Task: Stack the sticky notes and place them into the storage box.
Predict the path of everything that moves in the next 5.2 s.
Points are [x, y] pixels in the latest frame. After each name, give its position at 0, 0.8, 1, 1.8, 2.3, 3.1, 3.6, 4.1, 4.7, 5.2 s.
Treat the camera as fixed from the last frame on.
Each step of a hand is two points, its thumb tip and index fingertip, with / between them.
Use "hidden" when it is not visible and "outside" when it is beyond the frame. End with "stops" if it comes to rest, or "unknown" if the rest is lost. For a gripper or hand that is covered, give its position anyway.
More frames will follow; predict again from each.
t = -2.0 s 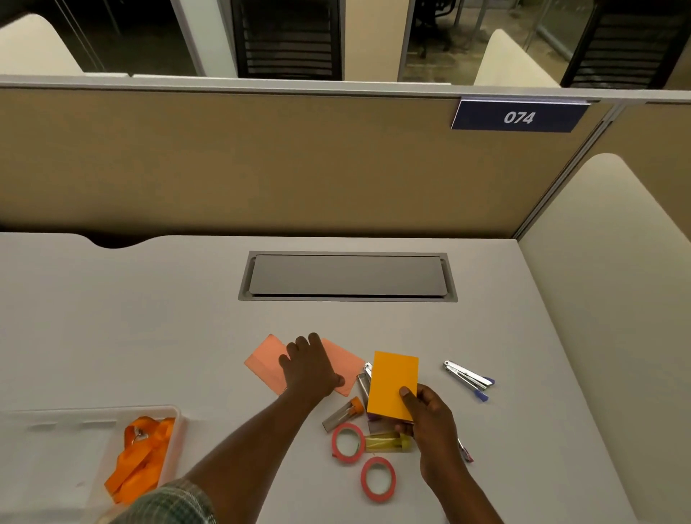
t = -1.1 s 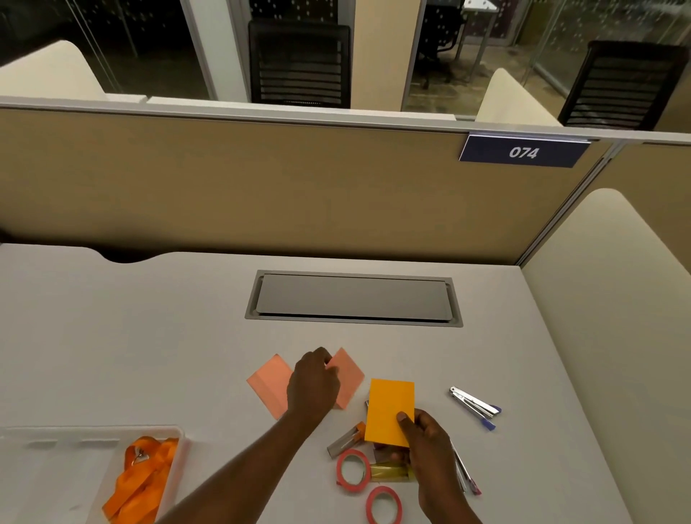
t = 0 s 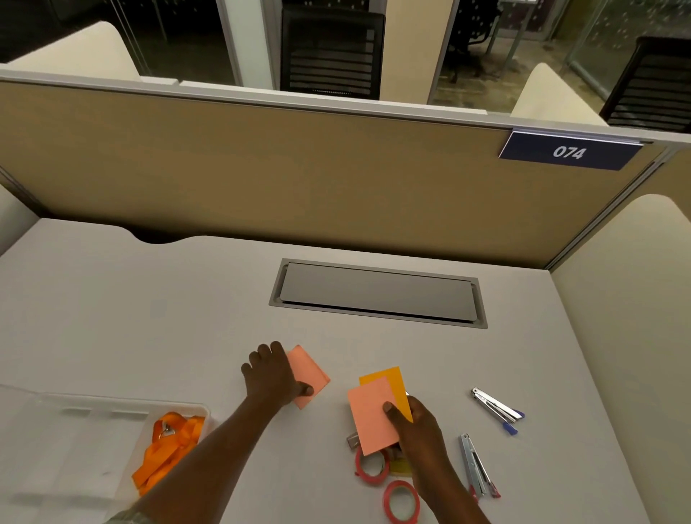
orange sticky note pad: [393, 387] [357, 396] [336, 421] outside outside outside outside [235, 476] [104, 430] [125, 446]
pink sticky note pad: [374, 416] [357, 454] [346, 468] outside outside outside outside hidden hidden hidden
pink sticky note pad: [307, 374] [345, 427] [334, 458] outside outside outside outside hidden hidden hidden
left hand: [311, 389]/[274, 355] [330, 469]/[334, 452] outside/[330, 490] outside outside outside outside [178, 502]/[189, 487] [46, 452]/[59, 444] [81, 456]/[86, 444]
right hand: [389, 401]/[390, 399] [362, 421]/[345, 433] [357, 433]/[336, 449] outside outside outside outside [252, 474]/[260, 453] [128, 443]/[162, 406] [139, 464]/[180, 419]

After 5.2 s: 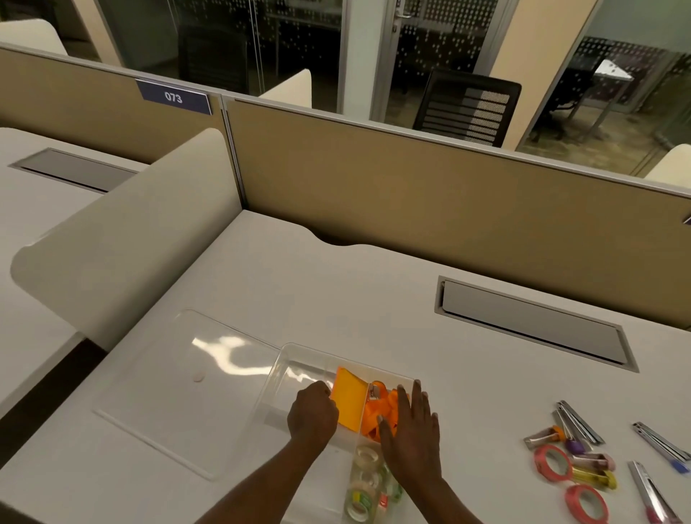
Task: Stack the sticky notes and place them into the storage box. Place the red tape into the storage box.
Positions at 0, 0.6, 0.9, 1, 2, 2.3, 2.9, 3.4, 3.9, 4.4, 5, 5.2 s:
red tape roll: [554, 462] [554, 462] [554, 462] [554, 462] [554, 462] [552, 463] [527, 501] [508, 466] [426, 442] [318, 386] [299, 395] [298, 398]
red tape roll: [587, 505] [587, 505] [587, 505] [587, 505] [587, 505] [585, 506] [581, 523] [537, 489] [452, 447] [342, 387] [300, 374] [302, 376]
left hand: [331, 396]/[328, 389] [377, 439]/[352, 400] [382, 441]/[354, 399] [387, 433]/[357, 397] outside/[566, 470] [570, 520]/[564, 467] [541, 521]/[534, 498] [526, 464]/[501, 466] [429, 425]/[438, 441] [325, 389]/[315, 383] [298, 416]/[287, 379] [296, 408]/[287, 375]
right hand: [382, 412]/[401, 386] [382, 414]/[401, 386] [385, 418]/[404, 386] [392, 422]/[412, 389] outside/[601, 495] outside/[606, 498] outside/[584, 516] [549, 474]/[548, 469] [470, 435]/[445, 438] [337, 387]/[346, 377] [306, 379]/[300, 353] [304, 385]/[302, 352]

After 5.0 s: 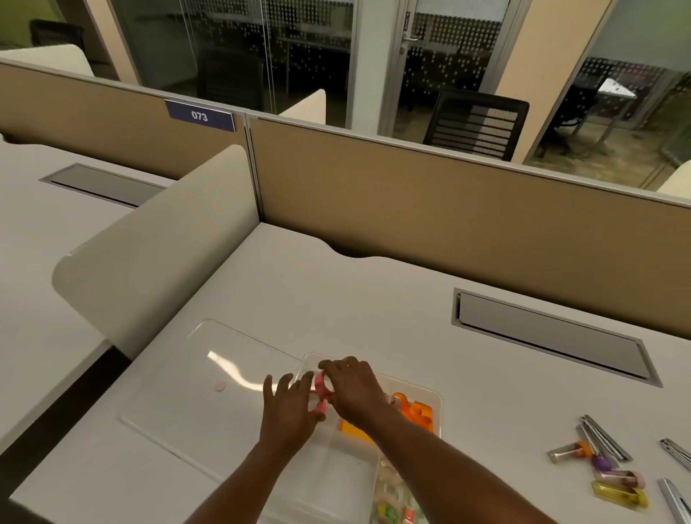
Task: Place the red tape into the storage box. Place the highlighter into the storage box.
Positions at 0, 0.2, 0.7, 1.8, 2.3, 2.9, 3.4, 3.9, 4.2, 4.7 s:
yellow highlighter tube: [620, 494] [620, 494] [620, 494] [620, 494] [630, 492] [594, 516] [544, 489] [434, 431] [360, 417] [345, 448]
pink-capped highlighter tube: [620, 478] [620, 478] [620, 478] [620, 478] [620, 478] [608, 478] [594, 480] [479, 439] [407, 415] [366, 442]
left hand: [320, 426]/[309, 389] [319, 418]/[309, 385] [360, 408]/[354, 382] [622, 521]/[615, 490] [639, 520]/[655, 489] outside/[600, 498] [560, 508]/[549, 474] [448, 440]/[441, 428] [367, 429]/[369, 418] [351, 459]/[349, 446]
right hand: [329, 388]/[322, 363] [327, 394]/[324, 362] [388, 407]/[387, 375] outside outside [658, 509]/[639, 467] [628, 497]/[624, 480] [498, 447]/[498, 440] [406, 423]/[405, 421] [360, 454]/[363, 448]

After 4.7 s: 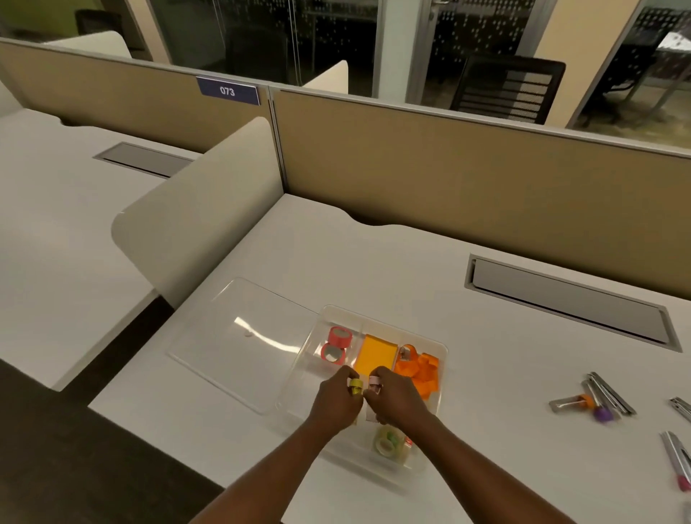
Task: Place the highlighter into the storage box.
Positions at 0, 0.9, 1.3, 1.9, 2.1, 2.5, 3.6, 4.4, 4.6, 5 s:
yellow highlighter tube: [355, 386] [349, 401] [346, 408] stops
pink-capped highlighter tube: [375, 382] [364, 402] [360, 412] stops
orange-capped highlighter tube: [572, 404] [572, 404] [572, 404] [572, 404] [576, 404] [544, 408] [401, 379] [361, 393] [357, 397] [348, 405]
purple-capped highlighter tube: [598, 403] [598, 403] [598, 403] [598, 403] [598, 403] [597, 396] [450, 385] [370, 421] stops
left hand: [360, 392]/[358, 382] [389, 393]/[383, 370] [487, 406]/[485, 377] [603, 442]/[600, 403] [590, 445]/[579, 416] [563, 438]/[556, 428] [421, 391]/[414, 382] [370, 394]/[356, 383] [380, 390]/[366, 376] [444, 396]/[433, 387]
right hand: [367, 387]/[371, 383] [392, 390]/[399, 379] [498, 402]/[502, 394] [636, 449]/[635, 440] [633, 445]/[628, 425] [614, 428]/[599, 410] [443, 391]/[447, 377] [370, 398]/[374, 379] [379, 390]/[386, 377] [447, 399]/[453, 399]

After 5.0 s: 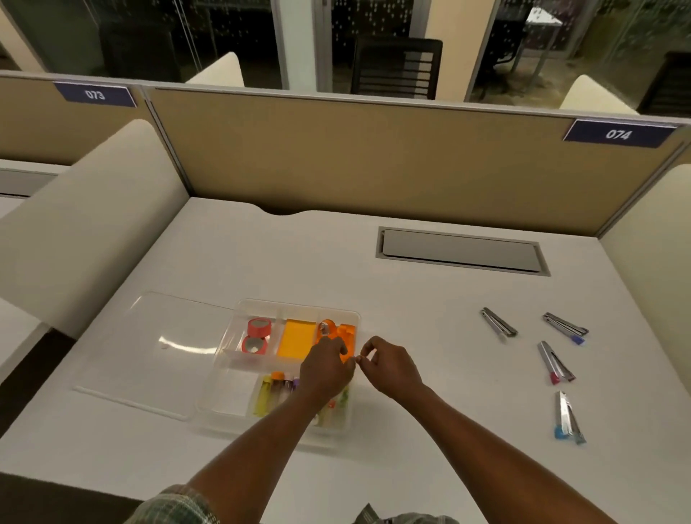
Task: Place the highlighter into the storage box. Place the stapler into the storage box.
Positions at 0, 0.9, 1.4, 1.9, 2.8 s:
light blue tipped stapler: [567, 417] [560, 403] [528, 404] [508, 371] [479, 363]
pink tipped stapler: [555, 362] [555, 362] [555, 362] [549, 348] [521, 373]
left hand: [356, 355]/[346, 350] [510, 384]/[499, 380] [530, 400]/[530, 360] [522, 379]/[518, 379] [517, 362]/[501, 378]
right hand: [357, 357]/[364, 356] [563, 401]/[588, 399] [539, 386]/[546, 390] [560, 348]/[559, 357] [542, 368]/[546, 360]

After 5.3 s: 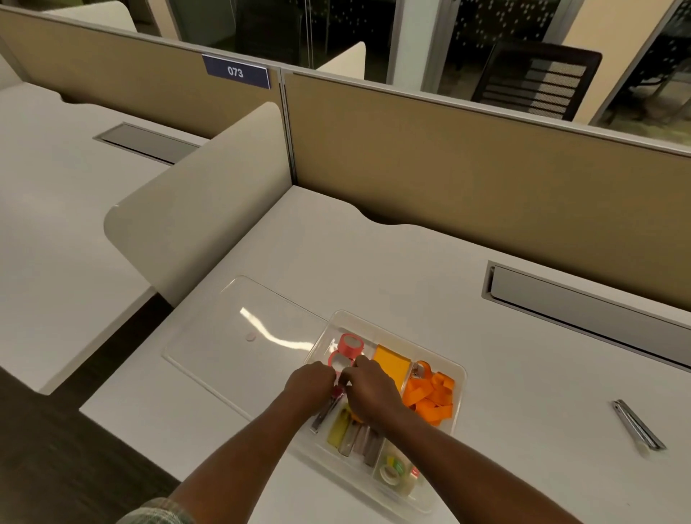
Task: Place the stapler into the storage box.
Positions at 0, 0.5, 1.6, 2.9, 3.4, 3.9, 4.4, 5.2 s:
pink tipped stapler: [336, 397] [341, 392] [334, 415] stops
white tipped silver stapler: [638, 426] [638, 426] [638, 426] [659, 444] [622, 462] [554, 451] [430, 405] [317, 376]
dark blue tipped stapler: hidden outside outside outside [672, 478] [590, 461] [456, 430] [348, 392]
left hand: [329, 384]/[324, 382] [343, 385]/[335, 388] [540, 431]/[530, 419] [652, 442]/[662, 429] [626, 469]/[612, 460] [568, 448]/[559, 456] [438, 411]/[431, 417] [320, 390]/[312, 378]
right hand: [346, 382]/[341, 376] [380, 390]/[379, 382] [576, 452]/[572, 441] outside outside [648, 452]/[626, 447] [462, 411]/[452, 412] [349, 373]/[356, 373]

